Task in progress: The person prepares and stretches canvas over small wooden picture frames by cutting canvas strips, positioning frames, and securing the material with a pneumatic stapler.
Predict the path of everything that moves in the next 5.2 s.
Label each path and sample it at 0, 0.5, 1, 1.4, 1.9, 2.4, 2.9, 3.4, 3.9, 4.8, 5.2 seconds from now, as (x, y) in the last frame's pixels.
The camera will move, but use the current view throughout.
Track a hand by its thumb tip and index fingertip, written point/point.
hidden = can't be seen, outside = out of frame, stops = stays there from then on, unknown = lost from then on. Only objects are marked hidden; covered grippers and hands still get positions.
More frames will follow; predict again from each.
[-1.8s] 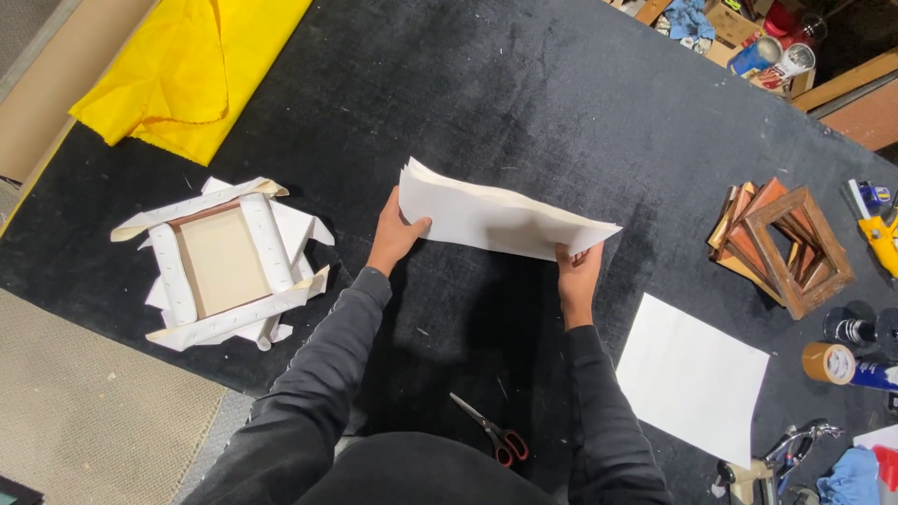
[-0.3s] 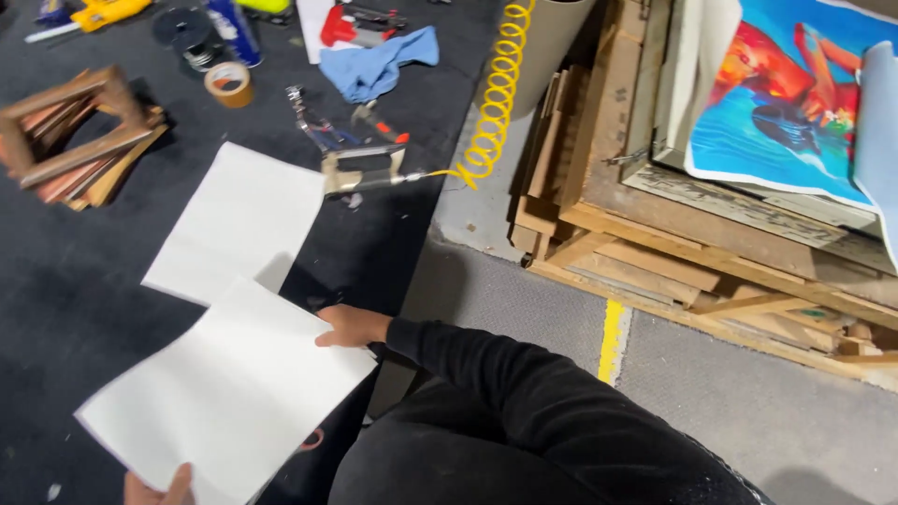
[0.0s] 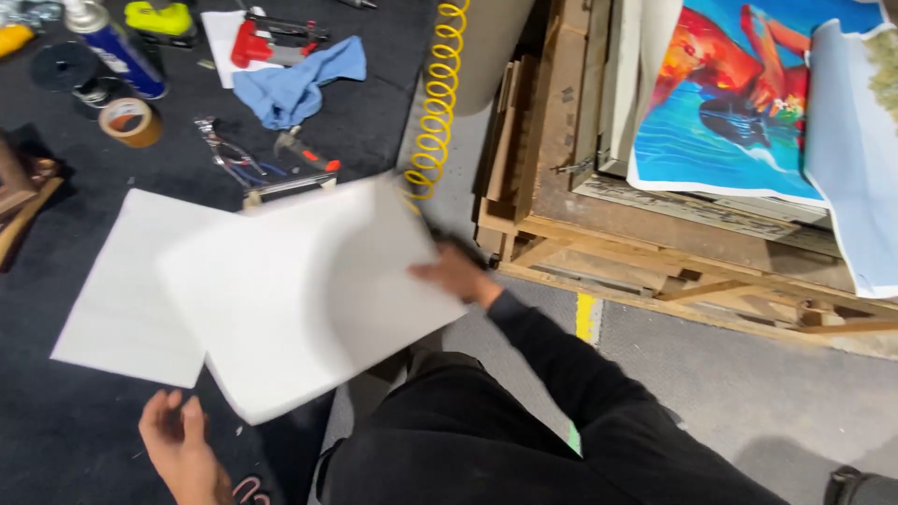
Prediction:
white canvas sheet: (133, 288) (133, 288) (133, 288) (133, 288) (129, 282) (27, 377) outside (81, 492) (158, 406) (103, 345) outside
brown wooden picture frame: (11, 180) (11, 180) (11, 180) (11, 180) outside outside (144, 414) (117, 364) (125, 384) (140, 419) outside
left hand: (194, 408)/(166, 399) outside/(323, 409) outside outside (131, 344)/(98, 376) outside outside outside (141, 485)/(133, 494) (200, 442)/(172, 441) outside

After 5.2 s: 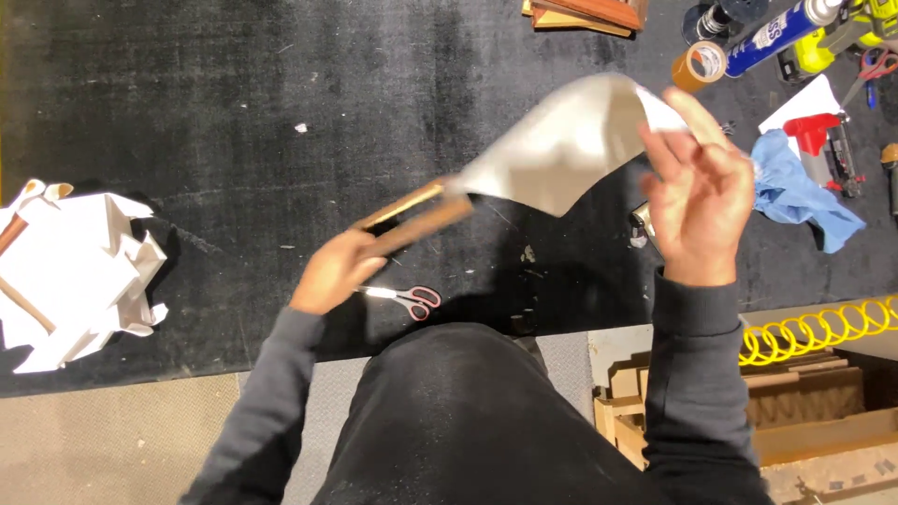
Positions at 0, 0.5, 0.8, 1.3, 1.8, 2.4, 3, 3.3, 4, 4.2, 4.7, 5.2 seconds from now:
white canvas sheet: (568, 143) (459, 155) (467, 191) (467, 188) (471, 187) (469, 193) (479, 217) (479, 217) (487, 216) (490, 221) (500, 236) (502, 238)
brown wooden picture frame: (410, 220) (138, 210) (269, 178) (461, 189) (470, 187) (467, 193) (480, 218) (483, 217) (488, 219) (494, 221) (504, 235) (507, 236)
red-handled scissors: (403, 297) (403, 297) (403, 297) (403, 297) (403, 297) (403, 297) (416, 300) (394, 310) (343, 299) stops
left hand: (379, 261)/(373, 249) (152, 289)/(174, 281) (231, 238)/(260, 237) (441, 238)/(444, 217) (448, 238)/(454, 217) (400, 227)/(394, 216) (409, 288)/(402, 256) (384, 308)/(386, 294) (461, 199)/(457, 160) (465, 202)/(461, 179) (473, 214)/(480, 196) (477, 217)/(485, 203)
right hand: (687, 150)/(664, 101) (548, 101)/(533, 104) (540, 179)/(558, 176) (572, 220)/(562, 222) (535, 237)/(552, 218) (526, 224)/(544, 207) (499, 274)/(494, 242) (499, 281)/(489, 251) (499, 273)/(498, 266) (506, 272)/(505, 266) (537, 280)/(529, 257) (546, 268)/(532, 253)

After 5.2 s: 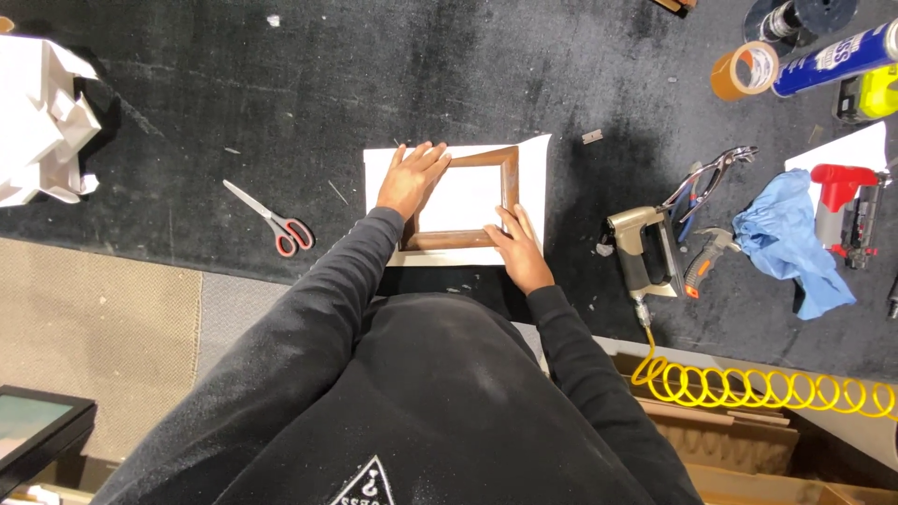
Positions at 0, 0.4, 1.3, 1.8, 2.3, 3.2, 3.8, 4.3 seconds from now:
pneumatic stapler with yellow coiled hose: (643, 252) (643, 252) (643, 252) (596, 217) (485, 165) (559, 186) (533, 166) (533, 168)
left hand: (438, 171)/(450, 158) (438, 170)/(448, 159) (447, 168)/(453, 159) (444, 167)/(448, 166) (443, 167)/(449, 163) (488, 159)/(502, 150) (491, 161)/(496, 161) (410, 160)/(411, 155)
right hand: (495, 245)/(483, 226) (489, 185)/(488, 147) (610, 251)/(645, 219) (583, 224)/(598, 228) (486, 169)/(501, 183) (557, 189)/(558, 207) (534, 173)/(541, 185) (530, 177)/(537, 189)

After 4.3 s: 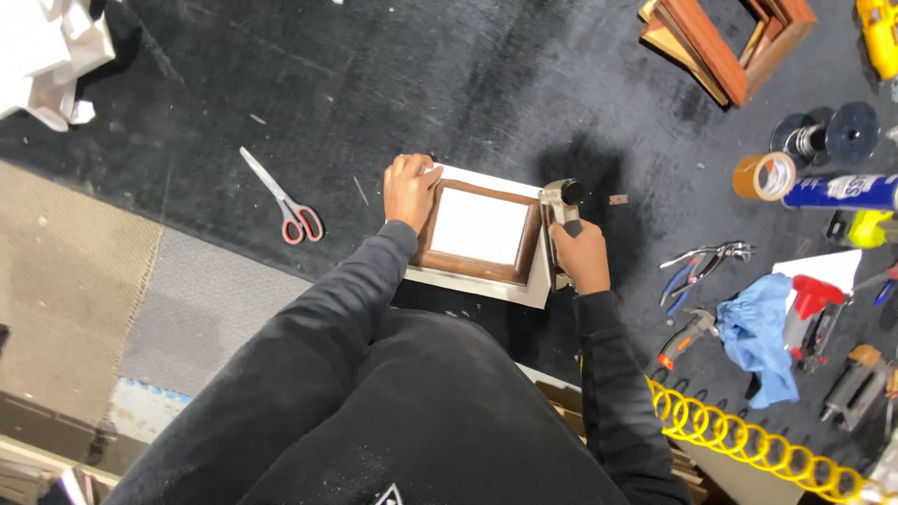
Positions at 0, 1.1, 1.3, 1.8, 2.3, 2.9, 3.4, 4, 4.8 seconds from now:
white canvas sheet: (474, 230) (463, 229) (462, 231) (463, 231) (478, 231) (485, 219) (479, 222) (496, 242) (488, 229)
brown wooden picture frame: (478, 230) (469, 228) (469, 230) (471, 230) (478, 231) (482, 219) (479, 222) (488, 249) (477, 245)
pneumatic stapler with yellow coiled hose: (561, 224) (471, 200) (467, 196) (458, 195) (590, 289) (628, 347) stops
left hand: (439, 179)/(441, 175) (422, 170)/(400, 141) (418, 171)/(397, 142) (417, 172)/(394, 145) (463, 196)/(474, 172) (447, 199)/(444, 177) (444, 237)/(427, 220) (488, 211)/(491, 239) (443, 231)/(453, 245)
right hand: (555, 231)/(558, 244) (464, 204)/(472, 215) (457, 201)/(469, 213) (449, 202)/(457, 211) (577, 304)/(602, 286) (527, 274)/(545, 266) (531, 233)/(532, 233) (513, 240)/(513, 221) (505, 233)/(498, 224)

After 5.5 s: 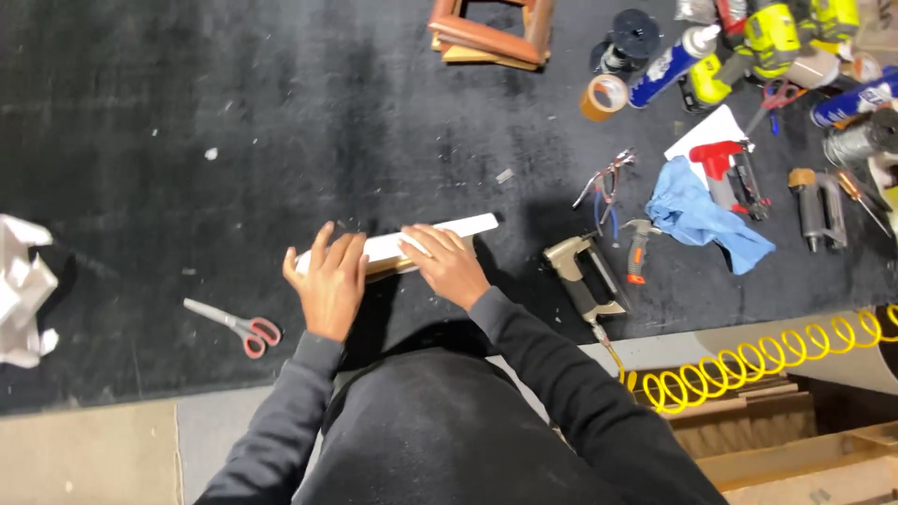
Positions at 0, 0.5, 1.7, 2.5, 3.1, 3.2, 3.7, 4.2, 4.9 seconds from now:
metal canvas stretching pliers: (605, 175) (602, 173) (575, 239) (414, 286) (403, 271) stops
left hand: (365, 255)/(363, 237) (357, 269)/(361, 250) (349, 263)/(355, 240) (351, 256)/(357, 237) (360, 261)/(363, 233) (361, 265)/(364, 238) (361, 254)/(360, 239) (357, 256)/(364, 238) (375, 322)/(379, 297)
right hand: (416, 254)/(400, 241) (591, 186)/(630, 186) (580, 228)/(576, 243) (405, 306)/(399, 298) (399, 284)/(396, 289) (400, 283)/(401, 294) (399, 297)/(400, 297) stops

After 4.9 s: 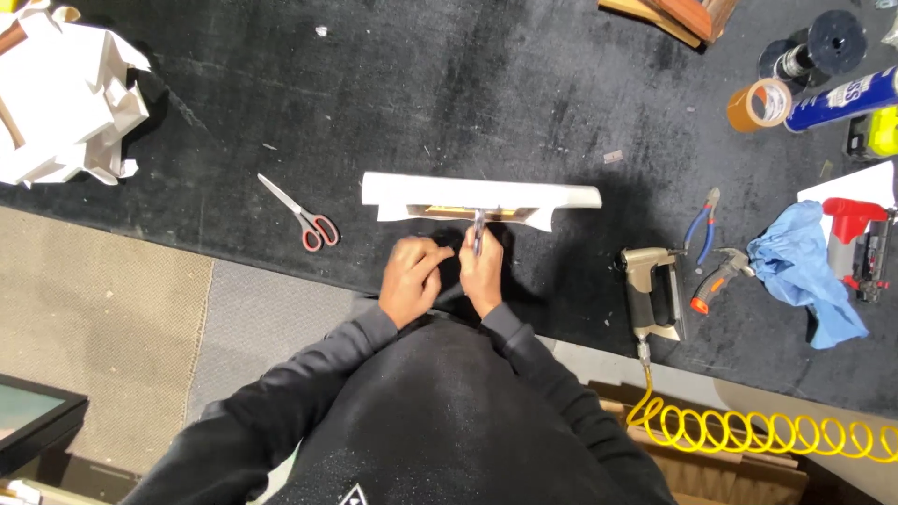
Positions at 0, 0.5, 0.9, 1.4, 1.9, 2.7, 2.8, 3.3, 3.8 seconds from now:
white canvas sheet: (477, 195) (478, 188) (489, 170) (494, 157) (496, 158) (491, 171) (491, 171) (493, 165) (492, 159)
brown wooden picture frame: (471, 210) (475, 205) (480, 188) (482, 174) (485, 173) (483, 184) (483, 184) (486, 180) (485, 176)
pneumatic stapler with yellow coiled hose: (652, 293) (652, 293) (652, 293) (652, 293) (652, 293) (652, 293) (653, 287) (583, 245) (497, 207)
metal canvas stretching pliers: (478, 231) (481, 219) (482, 216) (484, 202) (486, 202) (482, 216) (482, 216) (485, 211) (477, 238)
left hand: (439, 267)/(453, 245) (482, 274)/(479, 238) (472, 252)/(476, 246) (475, 232)/(479, 229) (479, 222)/(479, 219) (473, 252)/(477, 250) (473, 253)/(477, 251) (474, 249)/(478, 248) (474, 243)/(482, 242)
right hand: (469, 244)/(471, 249) (465, 238)/(468, 238) (531, 181)/(512, 206) (531, 164)/(510, 186) (533, 162)/(513, 182) (610, 296)/(648, 281) (623, 316)/(659, 292) (569, 279)/(578, 254) (486, 251)/(499, 220)

